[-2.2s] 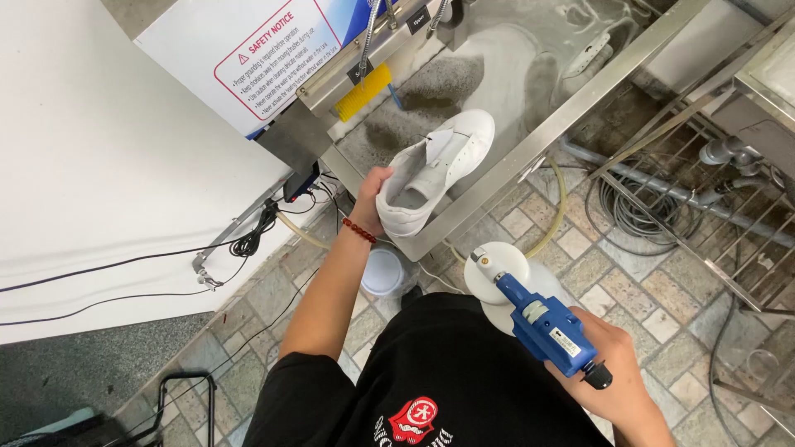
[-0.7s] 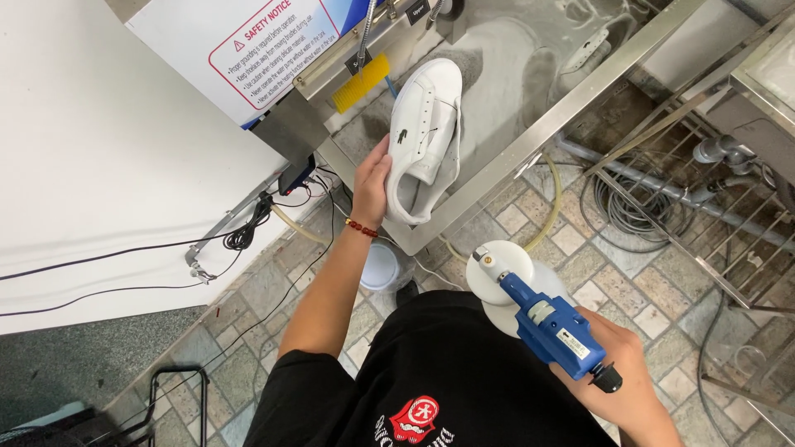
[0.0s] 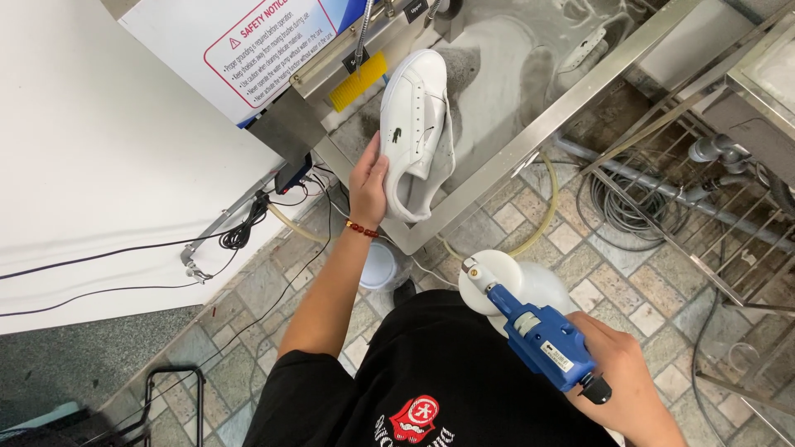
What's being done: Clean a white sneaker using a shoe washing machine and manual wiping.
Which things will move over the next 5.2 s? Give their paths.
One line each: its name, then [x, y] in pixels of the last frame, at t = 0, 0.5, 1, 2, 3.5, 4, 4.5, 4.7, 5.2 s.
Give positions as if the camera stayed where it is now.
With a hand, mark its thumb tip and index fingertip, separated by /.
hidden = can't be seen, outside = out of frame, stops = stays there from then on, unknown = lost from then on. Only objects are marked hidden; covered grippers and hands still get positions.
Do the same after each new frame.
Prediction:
white sneaker: [416, 134] [415, 130] [411, 128] [408, 122] [403, 111] [410, 120] [421, 113] [420, 107] [416, 149]
blue spray gun with white bottle: [537, 334] [534, 327] [532, 335] [544, 341] [595, 348] [594, 318] [592, 292] [604, 275] [622, 267]
left hand: [384, 157]/[382, 132] [386, 158]/[379, 131] [382, 158]/[376, 132] [380, 155]/[374, 129] [376, 136]/[372, 132] [406, 160]/[371, 138] [418, 143]/[397, 114] [416, 132]/[406, 97] [407, 143]/[404, 152]
right hand: [565, 373]/[560, 325] [564, 366]/[557, 317] [565, 378]/[555, 322] [567, 385]/[569, 339] [579, 380]/[595, 346] unknown

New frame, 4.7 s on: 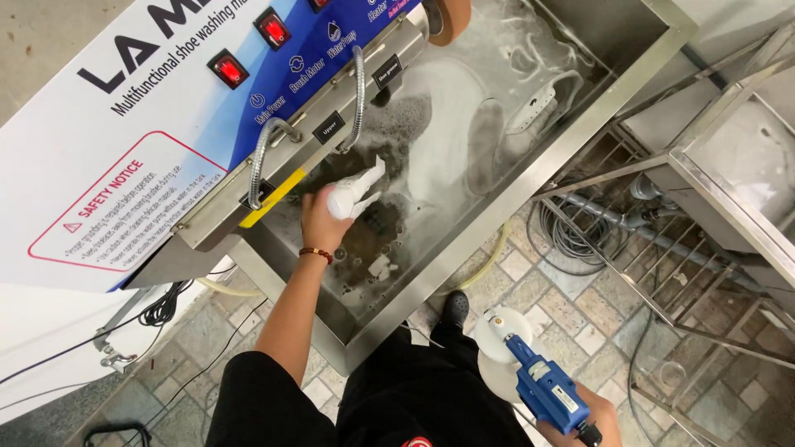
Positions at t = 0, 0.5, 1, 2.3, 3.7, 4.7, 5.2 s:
white sneaker: [350, 195] [355, 220] [364, 202] [296, 260] [294, 284] [298, 271] [300, 272]
blue spray gun with white bottle: [544, 381] [561, 370] [540, 391] [509, 393] [454, 422] outside outside
left hand: [350, 221]/[334, 187] [345, 217]/[343, 222] [368, 195]/[351, 209] [305, 280]/[288, 243] [301, 309]/[279, 254] [293, 270]/[281, 244] [302, 275]/[286, 245]
right hand: [539, 421]/[547, 382] [554, 411]/[565, 373] [528, 423]/[542, 392] [525, 439]/[519, 399] outside/[473, 426] outside outside/[469, 445]

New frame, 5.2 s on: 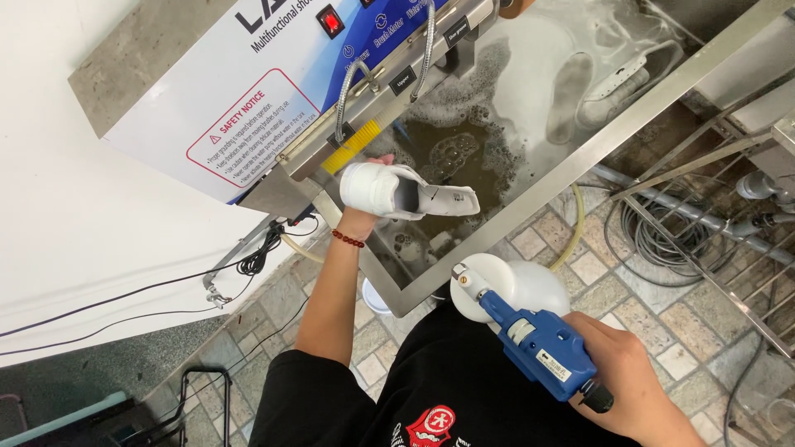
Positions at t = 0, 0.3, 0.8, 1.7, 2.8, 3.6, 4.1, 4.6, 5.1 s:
white sneaker: [391, 190] [391, 190] [393, 190] [389, 188] [381, 193] [370, 198] [384, 218] [383, 202] [380, 201]
blue spray gun with white bottle: [534, 339] [536, 342] [531, 336] [525, 323] [530, 335] [539, 332] [533, 348] [548, 343] [547, 336]
left hand: [394, 191]/[384, 164] [390, 187]/[382, 163] [402, 203]/[385, 161] [398, 210]/[383, 168] [391, 206]/[368, 176] [365, 204]/[352, 178] [390, 229]/[365, 211] [379, 216]/[356, 215] [382, 216]/[349, 210]
right hand: [563, 380]/[548, 327] [564, 382]/[550, 332] [562, 379]/[549, 326] [554, 367]/[544, 318] [568, 385]/[560, 327] [569, 379]/[562, 327] [572, 387]/[556, 342] [600, 395]/[577, 346] [585, 383]/[575, 334]

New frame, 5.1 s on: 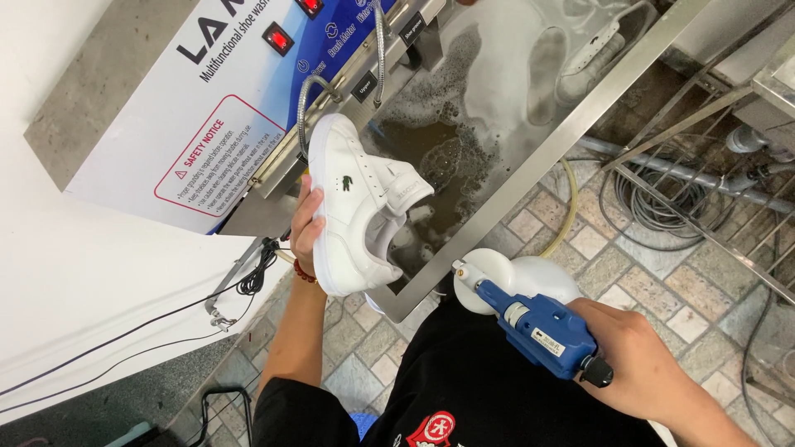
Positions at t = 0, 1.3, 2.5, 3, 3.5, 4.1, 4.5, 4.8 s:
white sneaker: [354, 206] [372, 208] [391, 212] [395, 217] [398, 214] [401, 206] [404, 197] [403, 194]
blue spray gun with white bottle: [534, 323] [505, 309] [528, 295] [526, 285] [523, 282] [527, 279] [533, 271] [534, 267]
left hand: [359, 220]/[322, 219] [353, 177]/[386, 172] [379, 174]/[412, 180] [376, 175]/[414, 180] [373, 175]/[408, 178] [378, 171]/[401, 169] [382, 168]/[400, 163] [383, 169]/[393, 155]
right hand: [576, 366]/[562, 318] [535, 352]/[526, 306] [553, 343]/[553, 300] [542, 329]/[553, 293] [537, 327]/[549, 287] [542, 325]/[556, 291] [550, 321]/[560, 290] [552, 318]/[562, 287]

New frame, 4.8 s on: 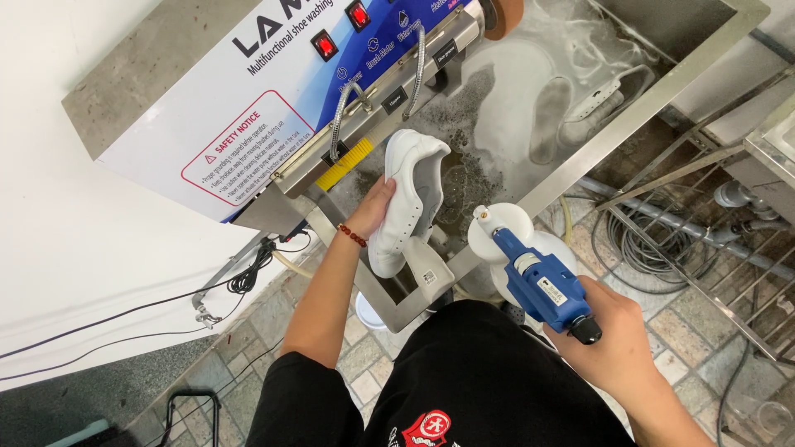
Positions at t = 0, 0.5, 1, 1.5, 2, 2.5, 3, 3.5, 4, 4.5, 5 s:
white sneaker: [407, 205] [402, 196] [396, 187] [396, 182] [395, 180] [388, 177] stops
blue spray gun with white bottle: [534, 277] [530, 279] [530, 285] [520, 282] [512, 284] [519, 288] [519, 286] [530, 297] [543, 325] [537, 323] [535, 319]
left hand: [392, 178]/[401, 168] [383, 173]/[394, 163] [376, 170]/[380, 148] [378, 173]/[378, 141] [379, 177]/[374, 140] [370, 179]/[367, 139] [370, 177]/[367, 139] [363, 176]/[363, 142] [357, 169]/[361, 140] [349, 167]/[372, 146] [354, 170]/[368, 143]
right hand: [549, 326]/[560, 298] [549, 329]/[563, 302] [548, 336]/[559, 302] [537, 332]/[553, 302] [530, 330]/[541, 299] [533, 335]/[549, 301] [535, 336]/[546, 298] [547, 343]/[559, 305] [565, 371]/[570, 324] [556, 368]/[559, 320] [554, 359]/[559, 315]

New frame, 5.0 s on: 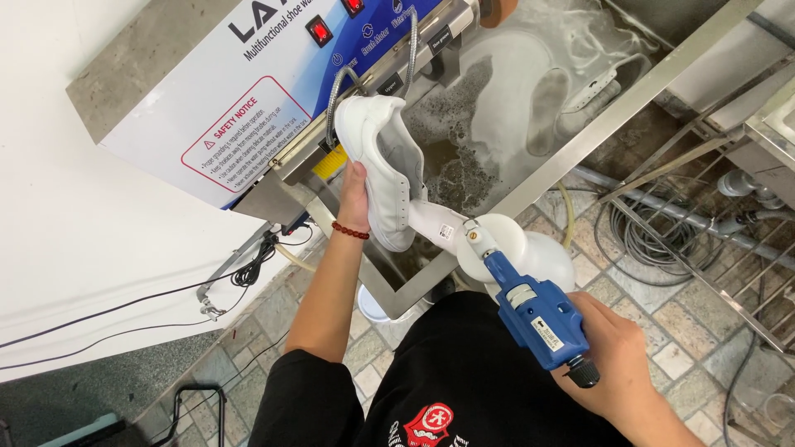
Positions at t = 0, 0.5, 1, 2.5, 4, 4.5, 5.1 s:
white sneaker: [381, 171] [383, 172] [386, 182] [391, 184] [372, 177] [370, 180] [371, 184]
blue spray gun with white bottle: [534, 309] [530, 304] [535, 296] [527, 302] [509, 321] [496, 321] [498, 320]
left hand: [352, 164]/[367, 136] [352, 162]/[371, 140] [352, 168]/[383, 152] [359, 171]/[377, 148] [341, 145]/[378, 134] [344, 146]/[382, 132] [346, 145]/[388, 140]
right hand: [553, 349]/[558, 305] [550, 349]/[556, 303] [551, 336]/[558, 292] [552, 341]/[551, 293] [537, 359]/[530, 311] [527, 359]/[519, 311] [530, 359]/[521, 310]

